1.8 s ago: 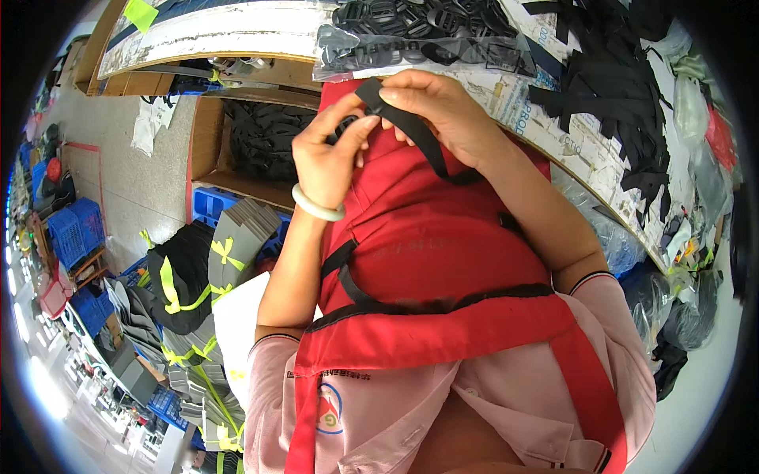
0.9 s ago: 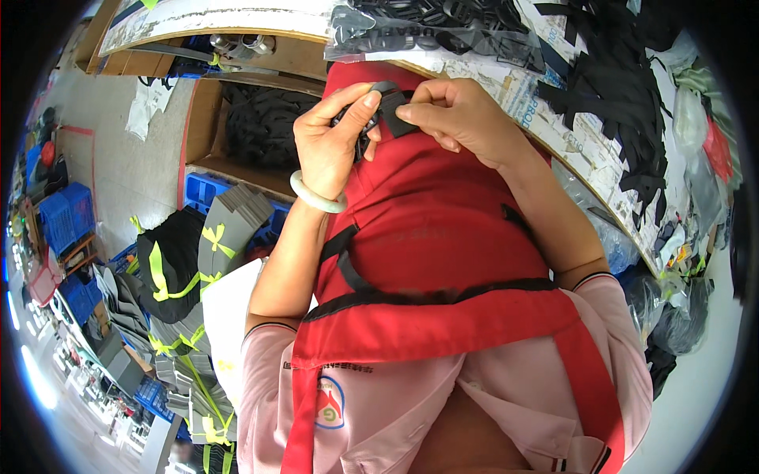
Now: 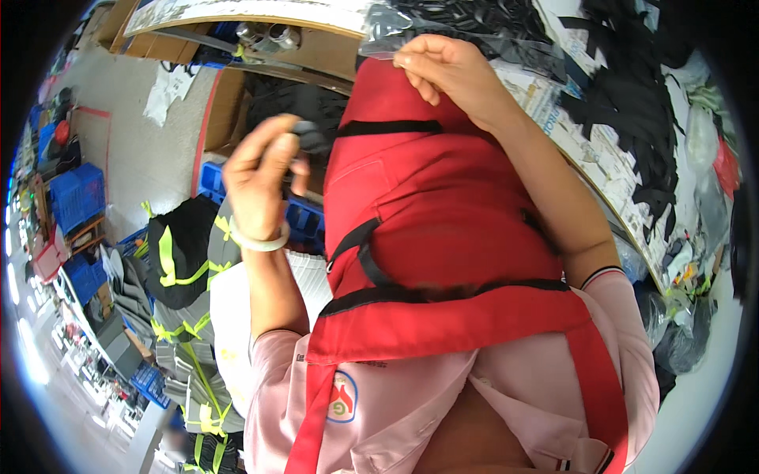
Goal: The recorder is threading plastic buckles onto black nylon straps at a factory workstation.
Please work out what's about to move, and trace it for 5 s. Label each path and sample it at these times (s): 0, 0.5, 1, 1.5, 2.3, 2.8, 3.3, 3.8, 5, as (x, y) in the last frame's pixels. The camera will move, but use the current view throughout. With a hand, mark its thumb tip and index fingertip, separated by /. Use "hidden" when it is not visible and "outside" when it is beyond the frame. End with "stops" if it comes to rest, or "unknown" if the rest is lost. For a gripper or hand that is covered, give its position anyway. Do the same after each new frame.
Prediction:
black nylon strap: hidden hidden hidden hidden (497, 179) (481, 181) (457, 141) (436, 158) hidden
black plastic buckle: hidden (362, 126) (409, 115) (445, 142) (441, 112) (443, 120) (441, 111) (440, 136) hidden
handful of black plastic buckles: (288, 178) (359, 151) (375, 149) (427, 170) (407, 136) (409, 159) (411, 149) (405, 162) (387, 179)
left hand: (286, 140)/(291, 121) (354, 112)/(361, 94) (375, 106)/(404, 117) (437, 129)/(440, 154) (440, 133)/(441, 119) (427, 128)/(435, 115) (429, 117)/(432, 108) (429, 135)/(435, 123) (408, 148)/(417, 124)
right hand: (405, 60)/(402, 71) (380, 127)/(382, 136) (431, 113)/(423, 123) (530, 125)/(534, 105) (478, 129)/(469, 144) (467, 118)/(450, 116) (464, 130)/(464, 120) (455, 122)/(445, 132) (430, 143)/(418, 145)

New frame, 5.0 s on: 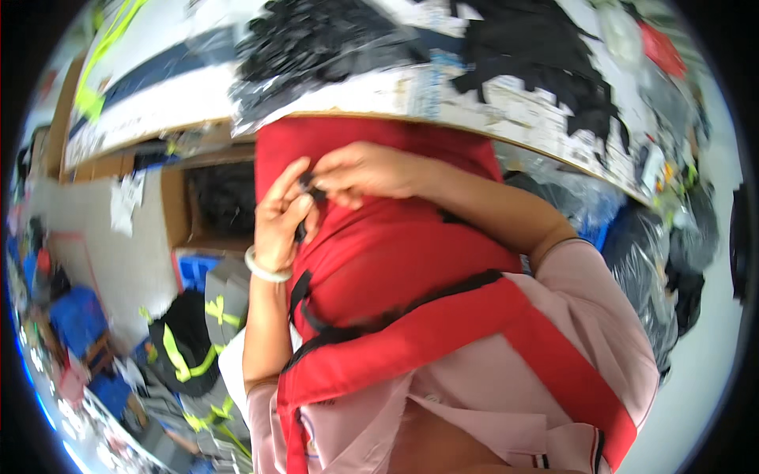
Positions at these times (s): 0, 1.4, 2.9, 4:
black nylon strap: hidden (389, 196) (376, 185) (322, 142)
black plastic buckle: (310, 184) (337, 154) (332, 162) (317, 178)
handful of black plastic buckles: (300, 230) (308, 186) hidden (300, 216)
left hand: (305, 196)/(309, 170) (336, 172)/(340, 168) (332, 175)/(328, 163) (305, 185)/(310, 171)
right hand: (324, 183)/(318, 188) (356, 170)/(358, 178) (338, 145)/(328, 156) (323, 161)/(331, 176)

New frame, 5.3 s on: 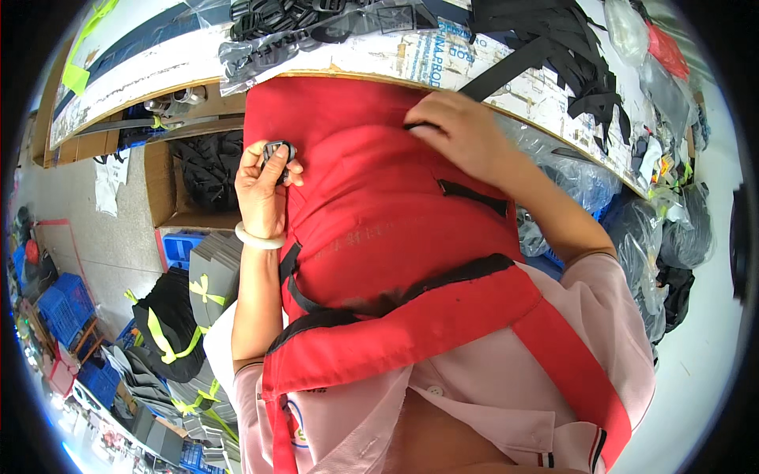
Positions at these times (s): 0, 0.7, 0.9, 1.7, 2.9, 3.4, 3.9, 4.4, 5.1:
black nylon strap: hidden (429, 51) (433, 77) (379, 143) (379, 165) (340, 140) (378, 149) (220, 183) hidden
black plastic buckle: (279, 152) (313, 123) (318, 120) (320, 117) (315, 124) (307, 122) (309, 125) (143, 192) hidden
black nylon strap: (498, 76) (474, 88) (474, 88) (474, 88) (474, 88) (474, 88) (474, 88) (484, 80) (374, 148)
black plastic buckle: (282, 177) (311, 159) (313, 161) (298, 155) (300, 156) (301, 160) (296, 165) (160, 243) (295, 150)
left hand: (280, 149)/(277, 144) (310, 134)/(323, 133) (311, 129)/(327, 130) (323, 132)/(326, 123) (321, 136)/(318, 129) (298, 128)/(311, 121) (299, 130)/(303, 118) (144, 224)/(142, 208) (319, 153)/(294, 105)
right hand: (414, 134)/(409, 124) (437, 66)/(432, 40) (398, 89)/(399, 76) (349, 110)/(351, 131) (319, 108)/(310, 97) (317, 132)/(323, 129) (323, 114)/(333, 128) (402, 112)/(397, 103) (314, 152)/(311, 150)

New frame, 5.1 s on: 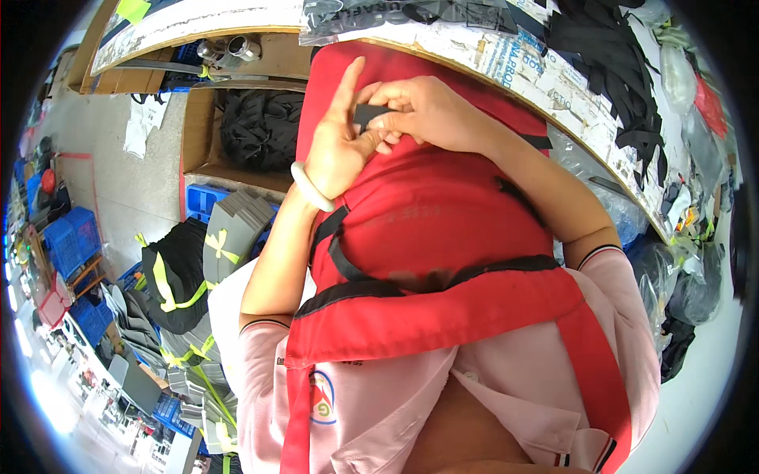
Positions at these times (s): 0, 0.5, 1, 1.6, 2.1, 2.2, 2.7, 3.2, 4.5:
black nylon strap: (457, 124) (437, 118) (430, 156) (427, 145) (413, 136) (386, 123) (345, 133) hidden hidden
black plastic buckle: (359, 117) (351, 95) (368, 100) (380, 107) (367, 94) (372, 98) (276, 124) hidden hidden
left hand: (383, 125)/(366, 74) (362, 106)/(360, 94) (370, 114)/(370, 97) (366, 113)/(364, 98) (355, 100)/(355, 88) (361, 105)/(360, 91) (261, 134)/(259, 116) (325, 45)/(323, 30) outside
right hand: (381, 122)/(376, 120) (390, 96)/(391, 106) (385, 102)/(387, 118) (383, 91)/(371, 95) (387, 108)/(403, 121) (385, 109)/(400, 124) (387, 57)/(383, 64) (469, 44)/(467, 41) (456, 40)/(451, 28)

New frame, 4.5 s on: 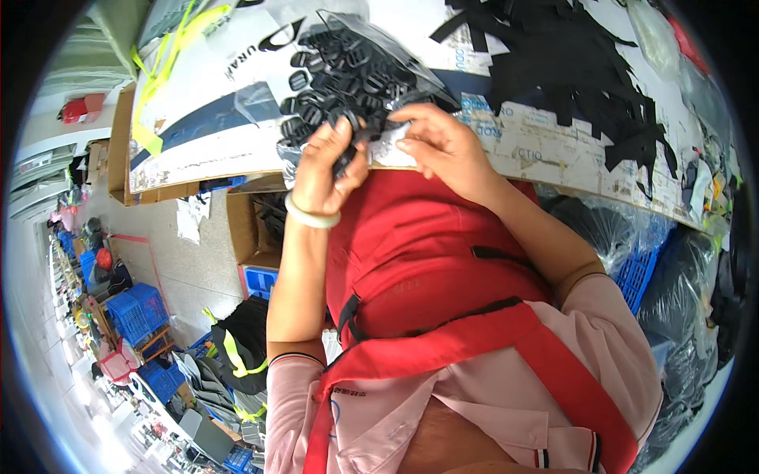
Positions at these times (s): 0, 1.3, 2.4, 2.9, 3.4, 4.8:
black nylon strap: hidden hidden hidden hidden (452, 66) (429, 219)
black plastic buckle: hidden (421, 175) (423, 197) (423, 194) (417, 196) (385, 195)
handful of black plastic buckles: (347, 148) (403, 210) (408, 224) (404, 222) (396, 225) (367, 225)
pile of black nylon straps: (563, 65) (563, 65) (548, 62) (543, 57) (559, 80) (559, 80)
left hand: (338, 122)/(358, 122) (413, 181)/(420, 185) (413, 198)/(424, 204) (412, 197)/(417, 208) (405, 197)/(412, 204) (386, 207)/(381, 193)
right hand: (405, 147)/(398, 136) (472, 162)/(473, 144) (535, 140)/(553, 98) (560, 110)/(558, 97) (473, 84)/(469, 65) (395, 181)/(387, 188)

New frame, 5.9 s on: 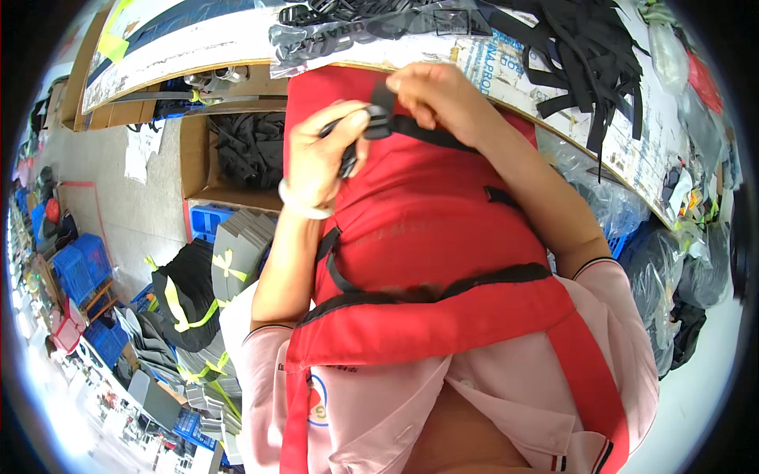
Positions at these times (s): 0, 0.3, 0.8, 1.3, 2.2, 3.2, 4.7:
black nylon strap: (429, 135) (272, 148) hidden hidden hidden hidden hidden
black plastic buckle: (376, 122) (222, 159) hidden hidden hidden hidden hidden
black nylon strap: hidden hidden hidden hidden (508, 10) (519, 65) (433, 161)
black plastic buckle: hidden hidden (360, 122) (371, 115) (380, 123) (385, 124) (381, 105)
handful of black plastic buckles: (346, 160) (201, 216) (323, 177) (355, 154) (361, 157) stops
left hand: (364, 118)/(371, 109) (182, 186)/(191, 162) (314, 127)/(348, 118) (358, 116)/(375, 129) (365, 122)/(384, 130) (371, 122)/(383, 135) (371, 120)/(385, 115)
right hand: (395, 84)/(393, 96) (371, 109)/(366, 111) (372, 121)/(368, 129) (423, 90)/(416, 74) (522, 9)/(522, 5) (455, 57)/(453, 40) (401, 123)/(405, 131)

